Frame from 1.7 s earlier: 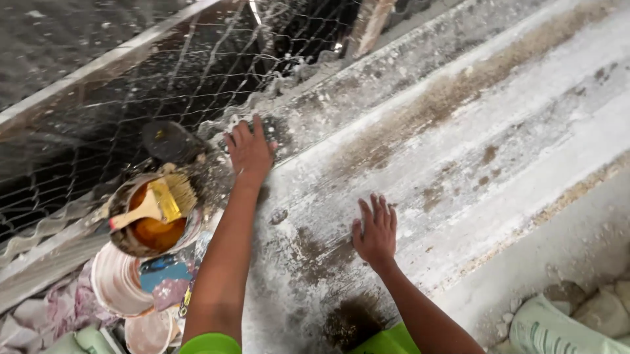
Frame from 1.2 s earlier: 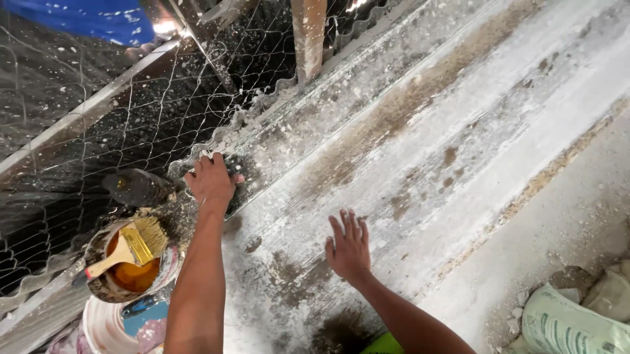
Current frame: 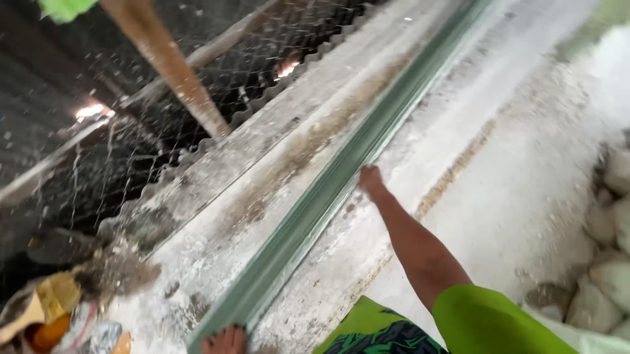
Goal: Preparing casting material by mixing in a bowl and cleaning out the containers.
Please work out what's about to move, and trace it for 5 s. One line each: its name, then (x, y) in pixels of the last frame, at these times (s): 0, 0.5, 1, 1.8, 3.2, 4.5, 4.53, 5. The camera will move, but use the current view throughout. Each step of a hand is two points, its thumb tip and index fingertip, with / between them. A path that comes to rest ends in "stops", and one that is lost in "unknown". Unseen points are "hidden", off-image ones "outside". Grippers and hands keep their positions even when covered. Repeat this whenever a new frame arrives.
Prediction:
long dark green cornice mold: (349, 167) (381, 184) (401, 203) (394, 218) (398, 231) (427, 155) stops
long olive green cornice mold: (285, 118) (285, 118) (285, 118) (285, 118) (285, 118) (304, 115) (308, 115) (344, 130)
right hand: (366, 157)/(364, 161) (370, 213)/(370, 216) (413, 203)/(408, 202) (401, 233)/(418, 218) (415, 222)/(423, 212) (342, 117)/(340, 116) (351, 106)/(349, 107) (360, 125)/(358, 131)

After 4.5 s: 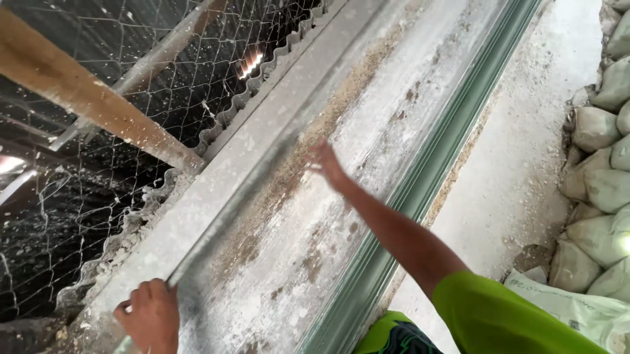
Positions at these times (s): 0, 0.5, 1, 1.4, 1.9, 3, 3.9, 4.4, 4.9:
long olive green cornice mold: (276, 152) (318, 156) (324, 163) (314, 185) (325, 195) (310, 227) stops
left hand: (174, 285)/(160, 289) (235, 334)/(231, 330) (239, 339)/(230, 347) (250, 340)/(216, 319) outside outside outside outside outside
right hand: (323, 139)/(320, 136) (336, 151)/(334, 156) (346, 156)/(344, 167) (338, 176)/(341, 194) (348, 196)/(354, 208) (313, 257)/(311, 255) outside outside outside

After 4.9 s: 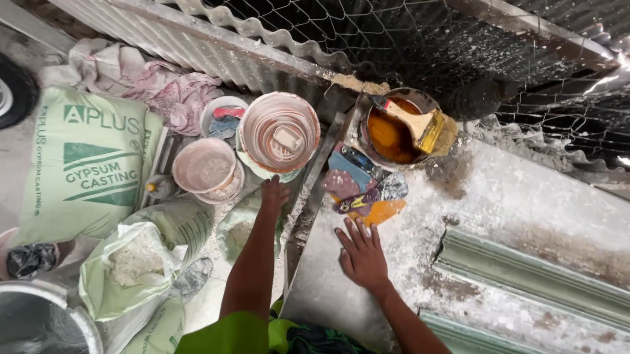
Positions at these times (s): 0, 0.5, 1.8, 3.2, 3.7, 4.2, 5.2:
plaster-coated orange mixing bucket: (280, 134) (278, 135) (360, 311) (362, 348) stops
white plastic scoop container: (287, 139) (287, 139) (394, 249) (371, 279) (381, 280) (357, 292) (368, 313)
left hand: (278, 176)/(276, 179) (272, 172)/(266, 168) outside (370, 348)/(361, 329) outside/(351, 316) outside/(362, 326) outside/(349, 328)
right hand: (345, 252)/(339, 228) (351, 256)/(346, 235) outside/(448, 291) (410, 339)/(404, 300) outside/(421, 304) outside/(394, 305) outside/(377, 321)

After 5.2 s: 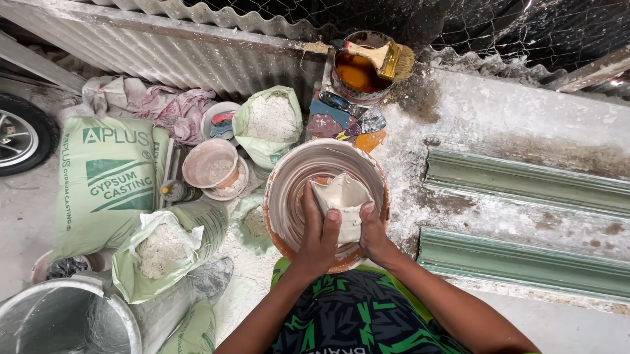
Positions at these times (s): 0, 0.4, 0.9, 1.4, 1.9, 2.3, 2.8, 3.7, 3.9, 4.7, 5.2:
plaster-coated orange mixing bucket: (327, 205) (327, 205) (327, 205) (327, 205) (327, 205) (327, 205) (327, 205) (326, 201) (326, 201) (362, 244) (349, 244)
white plastic scoop container: (341, 205) (334, 207) (321, 192) (318, 200) (330, 209) (409, 129) (377, 154) stops
purple-handled putty knife: (357, 127) (357, 127) (357, 127) (357, 127) (357, 127) (357, 127) (360, 119) (268, 125) (243, 157) hidden hidden
left hand: (334, 213)/(308, 183) (318, 199)/(308, 184) (336, 201)/(301, 176) (305, 188)/(301, 184) (305, 190)/(320, 190) (317, 194)/(319, 179) (351, 137)/(349, 119) (277, 154)/(270, 153) (265, 179)/(263, 178) (279, 196)/(280, 189) (334, 216)/(303, 200)
right hand: (370, 202)/(342, 196) (358, 189)/(335, 187) (345, 193)/(328, 208) (345, 209)/(343, 188) (326, 247)/(342, 173) (385, 151)/(423, 125) (359, 177)/(395, 147) (382, 211)/(376, 207) (385, 186)/(381, 173) (389, 198)/(371, 175) (352, 177)/(340, 161)

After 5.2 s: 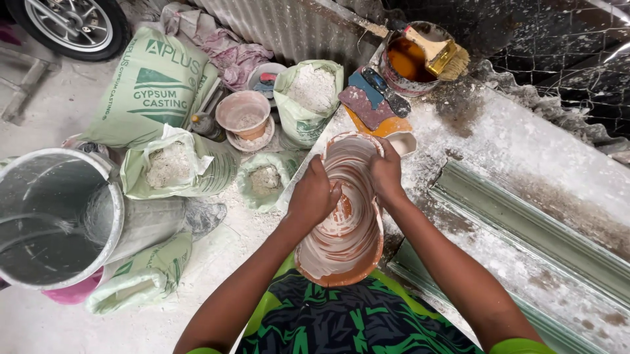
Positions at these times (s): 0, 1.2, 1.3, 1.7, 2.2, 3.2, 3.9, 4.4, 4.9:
plaster-coated orange mixing bucket: (342, 209) (355, 210) (357, 211) (346, 204) (344, 206) (341, 196) (327, 178) (315, 187) (308, 184)
purple-handled putty knife: hidden hidden hidden hidden hidden hidden hidden (313, 160) (337, 193)
left hand: (339, 183)/(316, 157) (353, 156)/(342, 138) (357, 173)/(346, 146) (322, 191)/(311, 162) (290, 198)/(272, 175) (282, 171)/(291, 159) (284, 166)/(276, 158) (310, 191)/(312, 163) (322, 196)/(338, 175)
right hand: (372, 157)/(367, 138) (399, 199)/(404, 175) (399, 194)/(406, 168) (388, 156)/(380, 136) (359, 162)/(361, 121) (382, 166)/(377, 142) (392, 150)/(385, 140) (365, 141)/(359, 142) (361, 136)/(348, 136)

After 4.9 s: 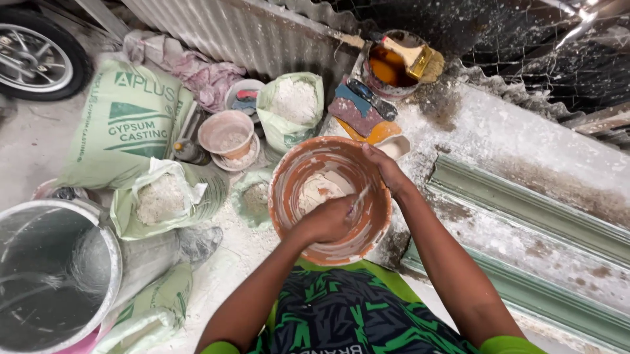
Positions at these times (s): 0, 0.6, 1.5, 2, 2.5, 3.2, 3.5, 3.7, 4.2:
plaster-coated orange mixing bucket: (330, 201) (339, 208) (334, 212) (336, 219) (331, 215) (327, 204) (325, 200) (327, 205) (329, 219)
purple-handled putty knife: (356, 204) (325, 176) (361, 213) (336, 194) (333, 204) (330, 181) (328, 176) (342, 189) (331, 194)
left hand: (342, 209)/(352, 185) (330, 209)/(328, 175) (345, 221)/(353, 194) (333, 220)/(337, 189) (345, 215)/(333, 179) (340, 198)/(338, 170) (342, 194)/(342, 167) (347, 199)/(350, 173) (331, 209)/(330, 180)
right hand: (367, 143)/(351, 144) (395, 164)/(384, 157) (376, 159)/(362, 160) (388, 180)/(375, 175) (362, 156)/(349, 159) (375, 161)/(361, 154) (377, 164)/(362, 153) (381, 170)/(366, 159) (386, 172)/(376, 164)

